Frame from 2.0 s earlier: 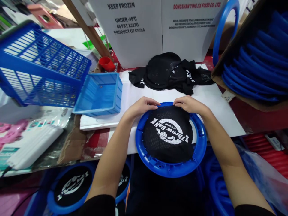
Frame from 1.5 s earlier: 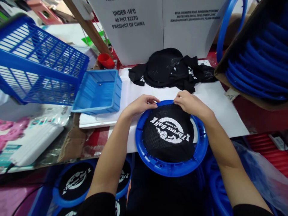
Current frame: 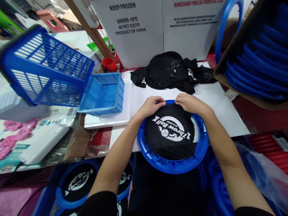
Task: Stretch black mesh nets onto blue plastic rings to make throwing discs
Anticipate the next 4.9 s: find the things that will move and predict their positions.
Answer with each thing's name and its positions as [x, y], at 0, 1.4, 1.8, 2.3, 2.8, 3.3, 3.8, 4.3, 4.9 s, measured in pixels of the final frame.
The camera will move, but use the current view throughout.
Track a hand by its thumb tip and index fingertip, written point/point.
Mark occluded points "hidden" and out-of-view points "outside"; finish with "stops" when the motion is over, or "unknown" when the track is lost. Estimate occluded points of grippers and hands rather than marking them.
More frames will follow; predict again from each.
blue plastic ring with pegs: [173, 137] [172, 135] [172, 135] [172, 136] [171, 129] [175, 134] [174, 133] [173, 132] [171, 138]
black Throw Ball mesh net: [171, 131] [169, 130] [169, 129] [170, 130] [169, 124] [173, 130] [172, 129] [171, 130] [171, 136]
left hand: [165, 103]/[165, 105] [164, 102]/[166, 101] [164, 103]/[166, 102] [164, 103]/[167, 105] [158, 103]/[158, 103] [158, 100]/[158, 104] [160, 105]/[155, 107] [165, 108]/[159, 107] [169, 117]/[159, 116]
right hand: [176, 103]/[175, 107] [169, 101]/[169, 103] [169, 102]/[169, 104] [170, 102]/[170, 104] [179, 108]/[180, 107] [177, 111]/[180, 111] [176, 111]/[182, 113] [177, 121]/[170, 106] [175, 122]/[176, 116]

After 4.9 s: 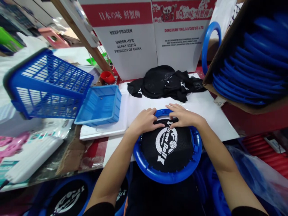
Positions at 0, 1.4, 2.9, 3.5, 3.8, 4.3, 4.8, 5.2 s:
blue plastic ring with pegs: [167, 146] [171, 139] [172, 133] stops
black Throw Ball mesh net: [167, 143] [169, 135] [171, 130] [170, 131] stops
left hand: [164, 125]/[155, 124] [157, 114]/[161, 110] [156, 108]/[159, 107] [156, 108]/[159, 108] [156, 108]/[160, 109] [156, 117]/[162, 115] [154, 112]/[157, 112] [153, 111]/[157, 111]
right hand: [170, 129]/[171, 124] [179, 111]/[174, 110] [180, 105]/[176, 107] [178, 107]/[175, 108] [178, 107]/[175, 107] [173, 115]/[169, 112] [173, 116]/[173, 115] [173, 114]/[172, 114]

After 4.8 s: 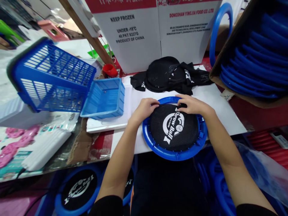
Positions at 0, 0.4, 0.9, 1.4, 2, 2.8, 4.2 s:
left hand: [158, 105]/[161, 106] [157, 104]/[161, 105] [161, 110]/[163, 108] [160, 108]/[160, 108] [159, 101]/[160, 101] [159, 100]/[161, 97] [165, 106]/[169, 105]
right hand: [178, 110]/[178, 109] [177, 108]/[176, 108] [178, 110]/[178, 110] [177, 108]/[180, 108] [179, 99]/[179, 101] [177, 99]/[178, 101] [176, 106]/[170, 104]

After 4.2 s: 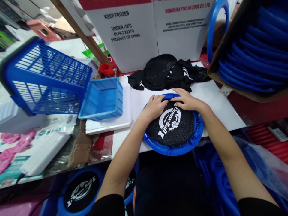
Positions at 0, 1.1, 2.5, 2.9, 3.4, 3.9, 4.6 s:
blue plastic ring with pegs: [172, 124] [174, 136] [174, 134] stops
black Throw Ball mesh net: [171, 122] [174, 132] [172, 130] stops
left hand: [165, 104]/[168, 103] [163, 106]/[164, 107] [161, 104]/[162, 104] [162, 103]/[164, 102] [165, 101]/[167, 102] [168, 101]/[169, 99] [165, 102]/[167, 102]
right hand: [176, 104]/[169, 102] [171, 107]/[173, 106] [171, 102]/[171, 104] [172, 101]/[172, 104] [172, 101]/[171, 103] [171, 101]/[170, 103] [168, 102]/[168, 104]

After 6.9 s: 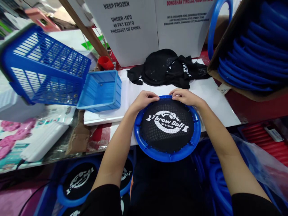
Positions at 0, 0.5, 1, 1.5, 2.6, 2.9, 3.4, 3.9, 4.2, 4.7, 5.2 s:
left hand: [159, 99]/[159, 99] [160, 99]/[159, 96] [159, 99]/[160, 98] [159, 98]/[160, 98] [162, 100]/[163, 101] [163, 98]/[163, 99] [162, 99]/[163, 99] [154, 97]/[157, 98] [161, 99]/[163, 96] [165, 104]/[169, 98] [165, 103]/[169, 97]
right hand: [172, 98]/[173, 101] [171, 98]/[172, 99] [171, 99]/[172, 100] [170, 99]/[171, 99] [167, 100]/[168, 101] [167, 97]/[168, 99] [167, 98]/[167, 99] [177, 96]/[178, 98] [170, 96]/[169, 97] [170, 95]/[169, 97] [171, 98]/[170, 98]

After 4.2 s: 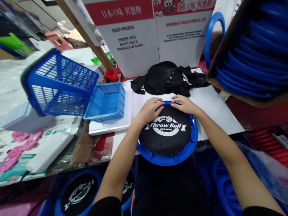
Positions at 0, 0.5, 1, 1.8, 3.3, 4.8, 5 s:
blue plastic ring with pegs: [167, 133] [168, 133] [167, 134] [163, 131] [166, 122] [157, 137] [159, 159]
black Throw Ball mesh net: [166, 130] [167, 130] [167, 130] [163, 130] [166, 122] [151, 133] [152, 149]
smooth blue plastic ring: [215, 41] [215, 41] [215, 41] [215, 41] [219, 29] [172, 119] [174, 120]
left hand: [162, 107]/[165, 105] [166, 112]/[170, 106] [167, 111]/[170, 105] [167, 112]/[170, 106] [165, 112]/[167, 104] [158, 167]/[160, 133] [160, 204]/[161, 152]
right hand: [172, 104]/[171, 105] [171, 103]/[171, 105] [173, 106]/[171, 106] [171, 106]/[171, 108] [196, 36]/[199, 34] [211, 166]/[187, 156] [212, 166]/[189, 161]

